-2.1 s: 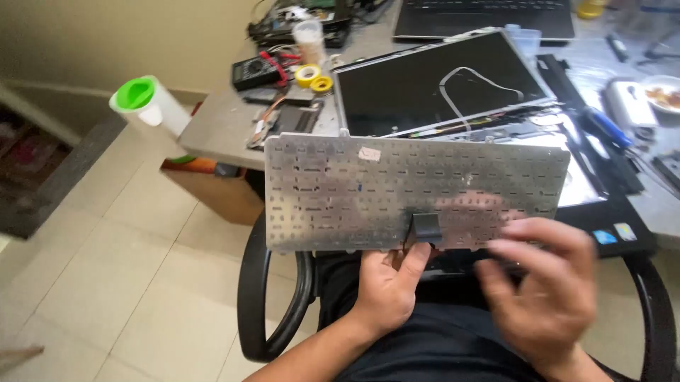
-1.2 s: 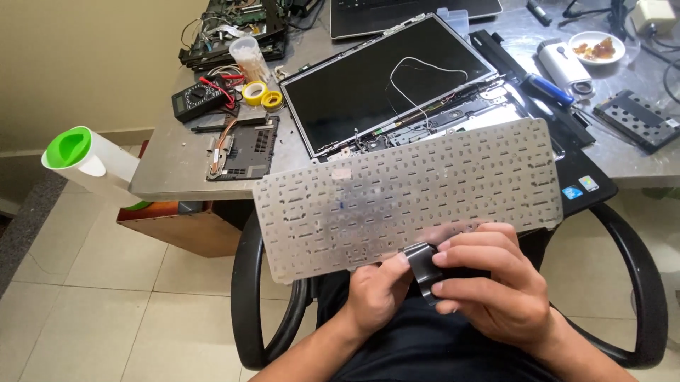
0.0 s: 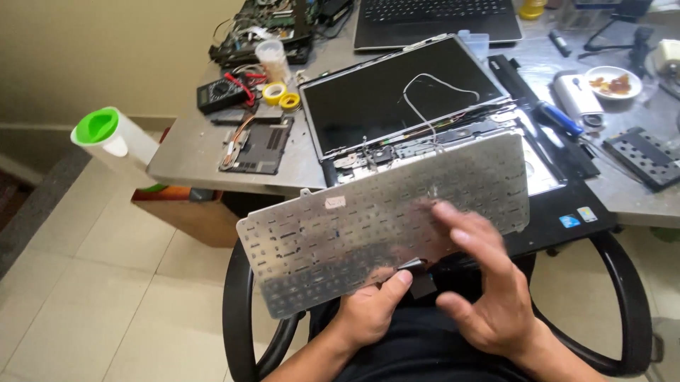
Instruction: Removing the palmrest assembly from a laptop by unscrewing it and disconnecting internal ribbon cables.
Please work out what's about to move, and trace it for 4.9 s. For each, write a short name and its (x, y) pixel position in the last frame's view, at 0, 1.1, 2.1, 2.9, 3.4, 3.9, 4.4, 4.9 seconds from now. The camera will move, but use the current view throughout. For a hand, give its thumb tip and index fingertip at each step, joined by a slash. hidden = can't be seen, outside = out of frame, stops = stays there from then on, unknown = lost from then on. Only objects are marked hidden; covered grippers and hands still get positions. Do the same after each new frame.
laptop keyboard with silver backplate: (387, 223) (419, 247) outside hidden hidden hidden hidden hidden
black laptop base with palmrest: (537, 175) (537, 175) (428, 206) (444, 200) (449, 199) (444, 193) stops
left hand: (406, 273)/(418, 261) (390, 224)/(444, 221) (320, 245)/(302, 224) (362, 246)/(324, 209) (366, 244)/(325, 208) (363, 241)/(327, 207) (356, 239)/(317, 209) (356, 227)/(318, 195)
right hand: (444, 302)/(454, 236) (561, 245)/(567, 229) outside (561, 195)/(566, 180) (557, 194)/(560, 190) (575, 165)/(583, 156) (541, 119)/(546, 101) (397, 214)/(392, 203)

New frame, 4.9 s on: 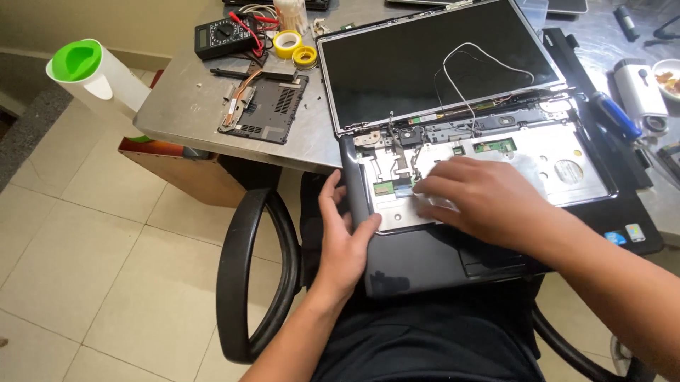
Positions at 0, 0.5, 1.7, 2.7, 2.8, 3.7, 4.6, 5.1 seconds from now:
ribbon cable with blue pull tab: (403, 186) (399, 185) (400, 174) (403, 170) (402, 169) (408, 155) (413, 120) (424, 130)
left hand: (377, 220)/(335, 176) (382, 233)/(341, 182) (386, 233)/(348, 179) (382, 228)/(348, 183) (383, 227)/(348, 183) (381, 228)/(348, 182) (382, 230)/(343, 185) (383, 229)/(341, 182)
right hand: (426, 211)/(422, 197) (405, 197)/(411, 191) (409, 181)/(411, 178) (414, 183)/(415, 178) (413, 186)/(414, 183) (424, 162)/(414, 160) (420, 121)/(416, 110) (424, 154)/(434, 128)

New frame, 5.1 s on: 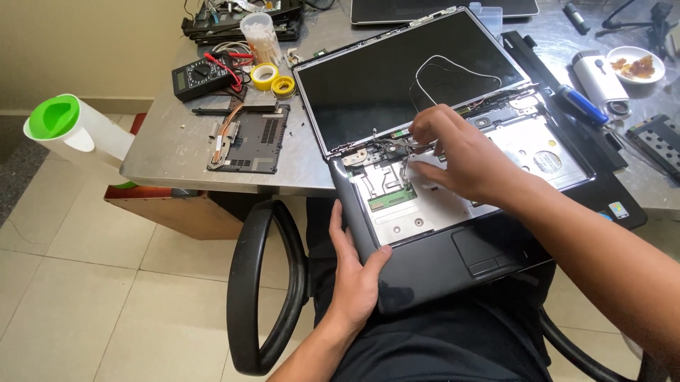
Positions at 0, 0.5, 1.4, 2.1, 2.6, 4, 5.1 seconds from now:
ribbon cable with blue pull tab: (409, 145) (403, 148) (395, 151) (402, 147) (402, 147) (402, 147) (424, 125)
thin twisted cable with small connector: (404, 173) (404, 173) hidden (406, 176) (408, 174) (430, 144) hidden
right hand: (413, 168)/(419, 142) (419, 188)/(409, 190) (416, 186)/(407, 178) (419, 189)/(421, 173) (406, 184)/(417, 186) (437, 141)/(438, 146) (434, 127)/(427, 101)

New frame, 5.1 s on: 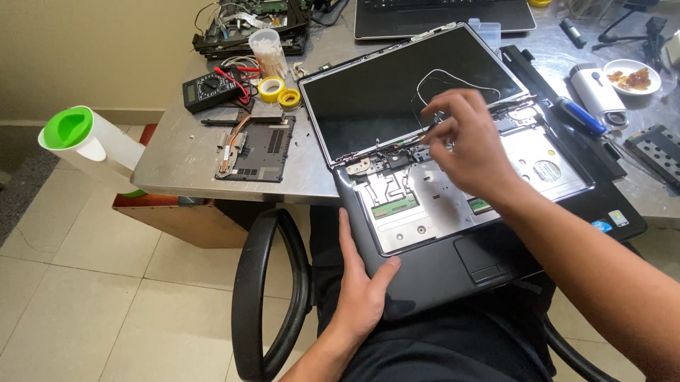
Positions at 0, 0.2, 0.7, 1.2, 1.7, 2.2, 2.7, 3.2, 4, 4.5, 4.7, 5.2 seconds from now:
thin twisted cable with small connector: hidden hidden hidden (403, 146) (398, 143) (393, 145) (387, 145) (373, 128) (380, 115) stops
left hand: (393, 258)/(343, 211) (393, 257)/(343, 211) (392, 258)/(343, 211) (392, 258)/(343, 212) (392, 257)/(343, 213) (392, 257)/(343, 212) (391, 256)/(342, 212) (391, 256)/(342, 211) (394, 261)/(342, 212) (375, 258)/(343, 212) (359, 257)/(342, 210) (387, 268)/(350, 216)
right hand: (432, 140)/(425, 116) (441, 129)/(430, 110) (421, 140)/(417, 134) (410, 141)/(419, 141) (400, 131)/(405, 131) (398, 151)/(400, 138) (390, 137)/(398, 139) (389, 118)/(394, 119) (401, 106)/(401, 46) (401, 125)/(402, 116) (417, 164)/(410, 143) (604, 209)/(614, 185)

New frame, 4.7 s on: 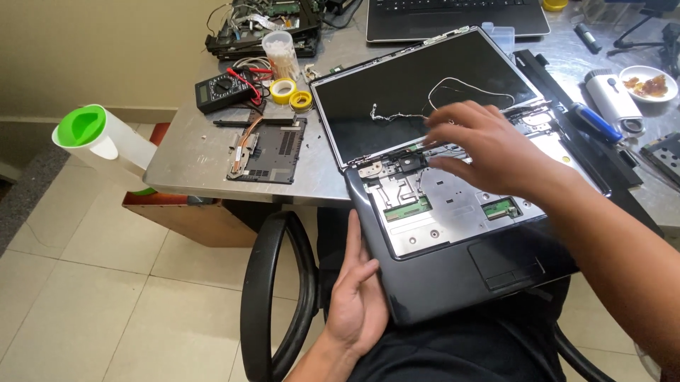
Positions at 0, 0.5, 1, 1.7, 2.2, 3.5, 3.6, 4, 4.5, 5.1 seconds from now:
black laptop base with palmrest: (481, 208) (490, 211) (487, 212) (496, 237) (487, 239) (479, 234) (479, 233) (476, 232) (480, 235) (475, 245)
blue-handled screwdriver: (602, 125) (602, 125) (602, 125) (602, 125) (602, 125) (602, 108) (524, 132) (422, 142) (417, 155) (409, 160)
left hand: (373, 260)/(356, 213) (402, 272)/(364, 219) (414, 276)/(357, 225) (403, 294)/(353, 232) (377, 272)/(342, 228) (373, 196)/(366, 157) (375, 194)/(371, 157) (376, 190)/(373, 156) (376, 181)/(377, 166) (377, 181)/(381, 166)
right hand: (432, 167)/(425, 147) (624, 217)/(635, 193) (610, 217)/(622, 199) (614, 260)/(633, 246) (655, 232)/(668, 224) (609, 156)/(630, 157) (506, 138)/(550, 108) (417, 154)/(440, 119) (409, 163)/(428, 135) (405, 160)/(420, 137)

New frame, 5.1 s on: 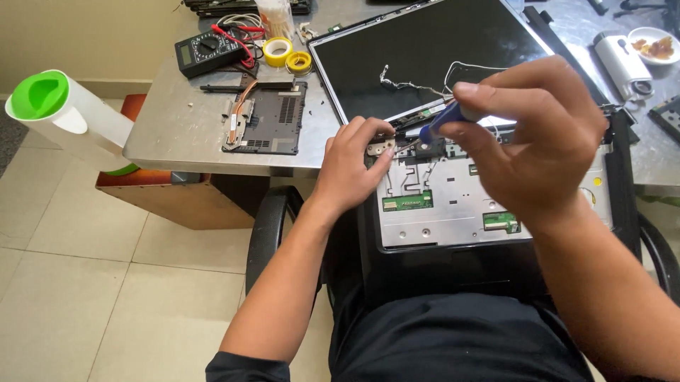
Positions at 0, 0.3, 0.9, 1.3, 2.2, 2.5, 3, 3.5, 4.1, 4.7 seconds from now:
blue-handled screwdriver: (444, 122) (414, 145) (435, 119) (434, 107) (426, 126) (427, 128) (431, 125) (430, 139) (436, 128) (438, 128)
right hand: (444, 121)/(463, 94) (426, 140)/(425, 118) (452, 98)/(439, 94) (448, 90)/(443, 70) (449, 115)/(431, 92) (447, 117)/(439, 97) (451, 125)/(438, 92) (424, 151)/(436, 111) (459, 133)/(445, 100) (451, 124)/(454, 103)

